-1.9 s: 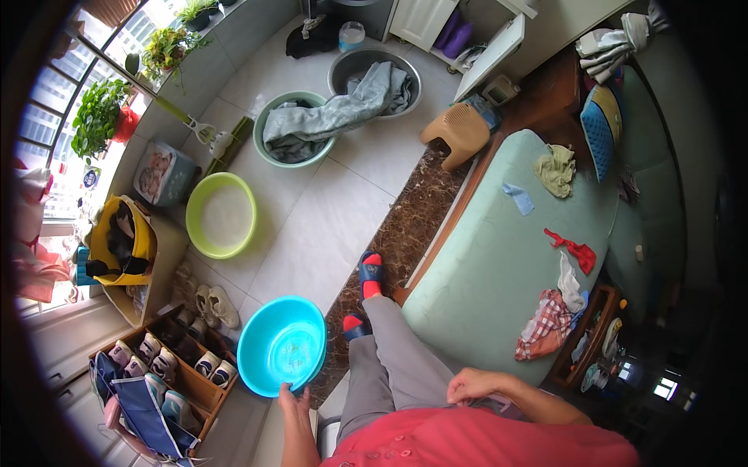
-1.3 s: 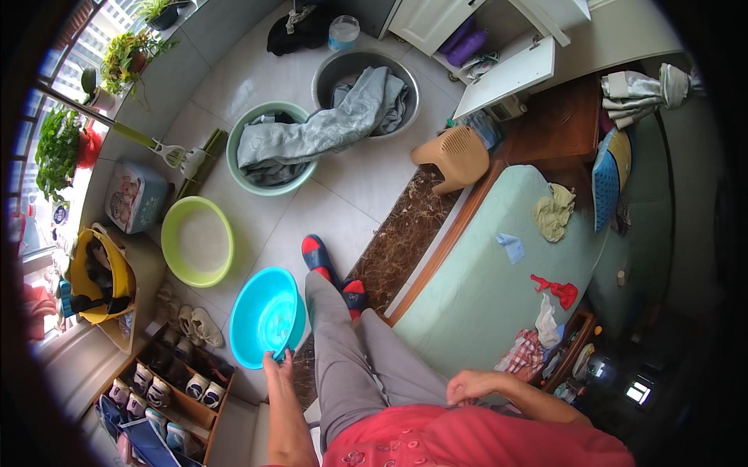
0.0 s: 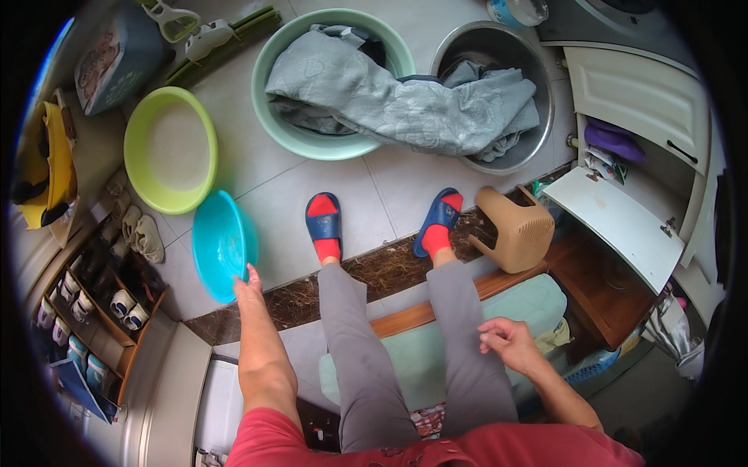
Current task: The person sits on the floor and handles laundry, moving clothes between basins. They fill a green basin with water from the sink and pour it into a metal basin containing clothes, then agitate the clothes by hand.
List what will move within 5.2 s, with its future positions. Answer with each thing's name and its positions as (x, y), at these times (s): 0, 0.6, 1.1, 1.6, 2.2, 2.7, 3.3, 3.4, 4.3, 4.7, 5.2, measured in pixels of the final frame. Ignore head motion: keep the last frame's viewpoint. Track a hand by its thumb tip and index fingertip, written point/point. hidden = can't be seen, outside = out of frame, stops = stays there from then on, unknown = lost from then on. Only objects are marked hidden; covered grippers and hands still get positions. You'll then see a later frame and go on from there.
turquoise plastic basin: (226, 246) (285, 225) stops
left hand: (232, 273)/(240, 267) (315, 321)/(309, 313) (413, 381)/(405, 375) (479, 406)/(469, 401) outside unknown
right hand: (483, 338)/(480, 331) (511, 390)/(514, 377) (553, 403)/(546, 402) (558, 397)/(551, 394) (581, 376)/(568, 372) (625, 335)/(612, 336) (637, 314)/(626, 311) (637, 313)/(626, 311) unknown

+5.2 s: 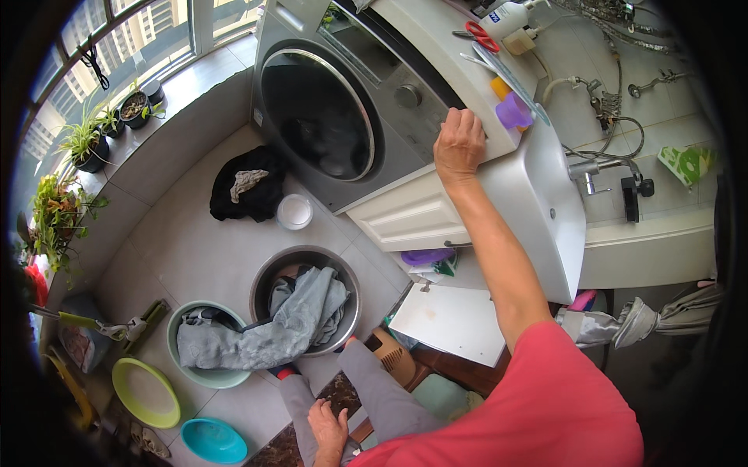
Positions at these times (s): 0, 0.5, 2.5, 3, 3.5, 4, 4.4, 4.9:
white cabinet door: (450, 322) (450, 322) (450, 322) (450, 322) (450, 322) (446, 295) (454, 278) (449, 274)
left hand: (346, 413)/(329, 403) (344, 414)/(329, 405) (343, 416)/(327, 408) (338, 415)/(324, 407) (308, 417)/(297, 408) (322, 442)/(317, 443) (341, 445)/(340, 449) outside
right hand: (455, 124)/(453, 123) (455, 120)/(454, 120) (433, 122)/(445, 114) (385, 291)/(391, 270) (449, 368)/(458, 367) (447, 305)/(442, 304) (450, 271)/(445, 269) (440, 408)/(438, 405)

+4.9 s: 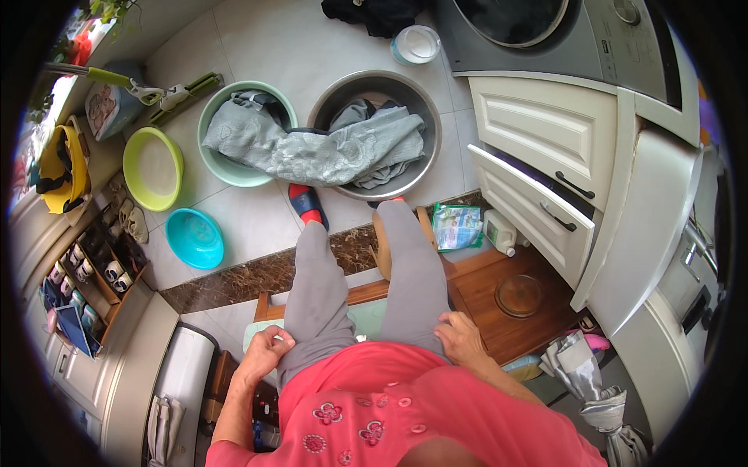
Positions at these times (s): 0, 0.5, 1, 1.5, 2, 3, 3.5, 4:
tan plastic stool: (385, 248) (385, 248) (401, 237) (382, 239) (380, 237) (380, 228) (376, 224) (376, 224)
left hand: (292, 342)/(288, 344) (301, 347)/(294, 356) (356, 238)/(349, 237) (341, 218)/(333, 215) (280, 185)/(274, 183) (270, 219)/(261, 213) (281, 216)/(275, 212) (300, 194)/(291, 190)
right hand: (438, 335)/(440, 329) (458, 351)/(460, 358) (394, 232)/(404, 230) (370, 248)/(377, 234) (373, 243)/(378, 234) (411, 184)/(404, 179) (376, 169)/(379, 143) (386, 162)/(385, 158)

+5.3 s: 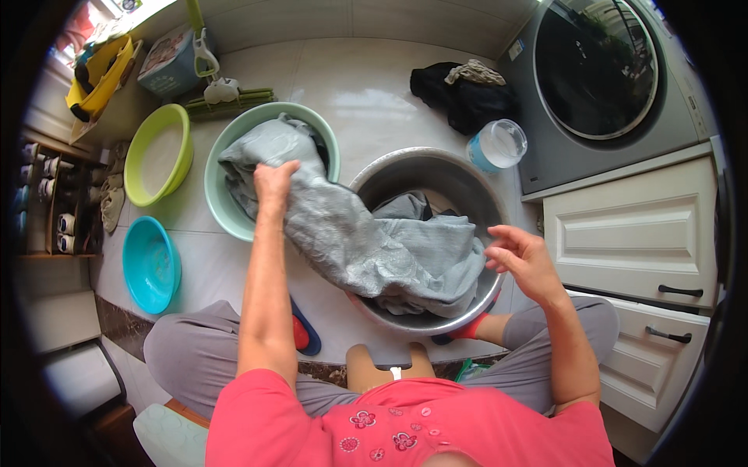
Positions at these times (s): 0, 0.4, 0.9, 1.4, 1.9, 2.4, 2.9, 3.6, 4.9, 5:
mint green plastic basin: (271, 172) (271, 172) (271, 172) (271, 172) (271, 172) (271, 172) (294, 171) (218, 281) (200, 320) (200, 320)
gray quilted cloth: (339, 228) (375, 195) (388, 225) (361, 221) (432, 197) (439, 250) (401, 234) (388, 249) (382, 231) (385, 228)
left hand: (299, 163)/(283, 164) (465, 270)/(453, 245) (390, 237)/(396, 258) (284, 184)/(323, 165) (468, 140)/(490, 142) (447, 134)/(433, 181) (252, 211)/(250, 222) (221, 341)/(221, 341) (167, 279)/(172, 292) (167, 283)/(174, 297)
right hand: (494, 250)/(490, 235) (518, 197)/(500, 197) (446, 248)/(448, 229) (421, 322)/(414, 286) (497, 255)/(529, 195) (500, 261)/(503, 210) (479, 258)/(478, 213) (464, 249)/(462, 218) (457, 249)/(456, 213) (457, 247)/(456, 211)

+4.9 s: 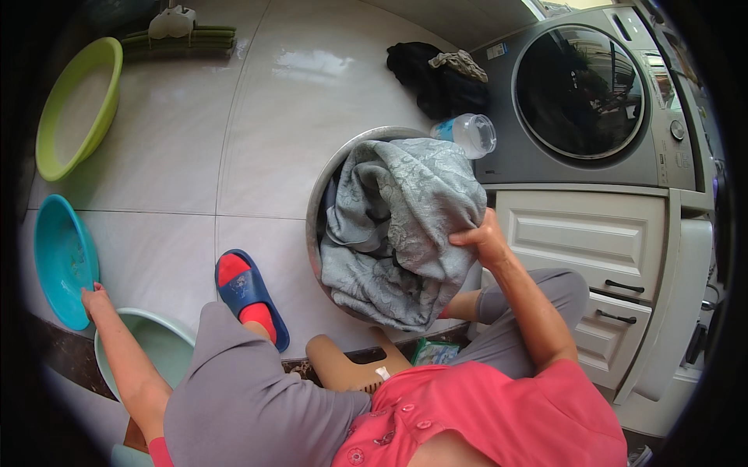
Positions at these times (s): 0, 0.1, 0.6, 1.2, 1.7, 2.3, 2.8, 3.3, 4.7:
turquoise plastic basin: (65, 262) (65, 270) (108, 236) (178, 192) (210, 174) (211, 173) (211, 171) (200, 178) (188, 149)
gray quilted cloth: (401, 228) (400, 225) (394, 227) (440, 218) (412, 222) (366, 232) (364, 233) (364, 234) (363, 225)
left hand: (83, 288)/(91, 302) (84, 294)/(94, 310) (129, 293)/(132, 303) (168, 268)/(146, 273) (198, 248)/(187, 247) (198, 246)/(196, 243) (193, 240)/(196, 238) (190, 251)/(192, 249) (173, 213)/(174, 214)
right hand: (455, 241)/(447, 202) (455, 239)/(445, 200) (458, 238)/(452, 205) (534, 252)/(527, 200) (477, 259)/(473, 216) (420, 300)/(408, 281) (412, 301)/(394, 268) (411, 299)/(395, 265) (403, 296)/(394, 256)

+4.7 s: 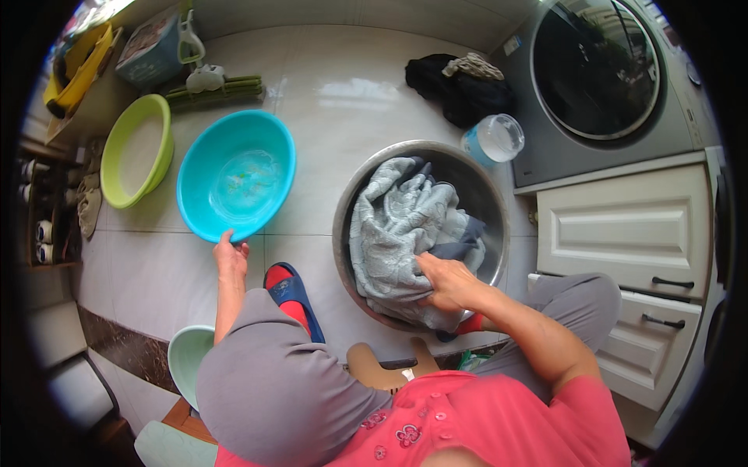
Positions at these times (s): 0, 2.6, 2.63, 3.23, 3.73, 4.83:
turquoise plastic basin: (236, 176) (222, 225) (222, 225) (222, 225) (222, 225) hidden
mint green plastic basin: (195, 365) (195, 365) (195, 365) (220, 381) (210, 368) (660, 141)
gray quilted cloth: (407, 239) (312, 213) (307, 210) (318, 213) stops
left hand: (229, 228)/(231, 229) (227, 292)/(236, 291) (222, 298)/(231, 296) (228, 407)/(205, 419) (200, 395)/(199, 392) (139, 105)/(167, 88)
right hand: (423, 301)/(414, 261) (394, 219)/(366, 195) (402, 217)/(374, 191) (428, 270)/(412, 230) (444, 284)/(439, 243) (631, 257)/(644, 250)

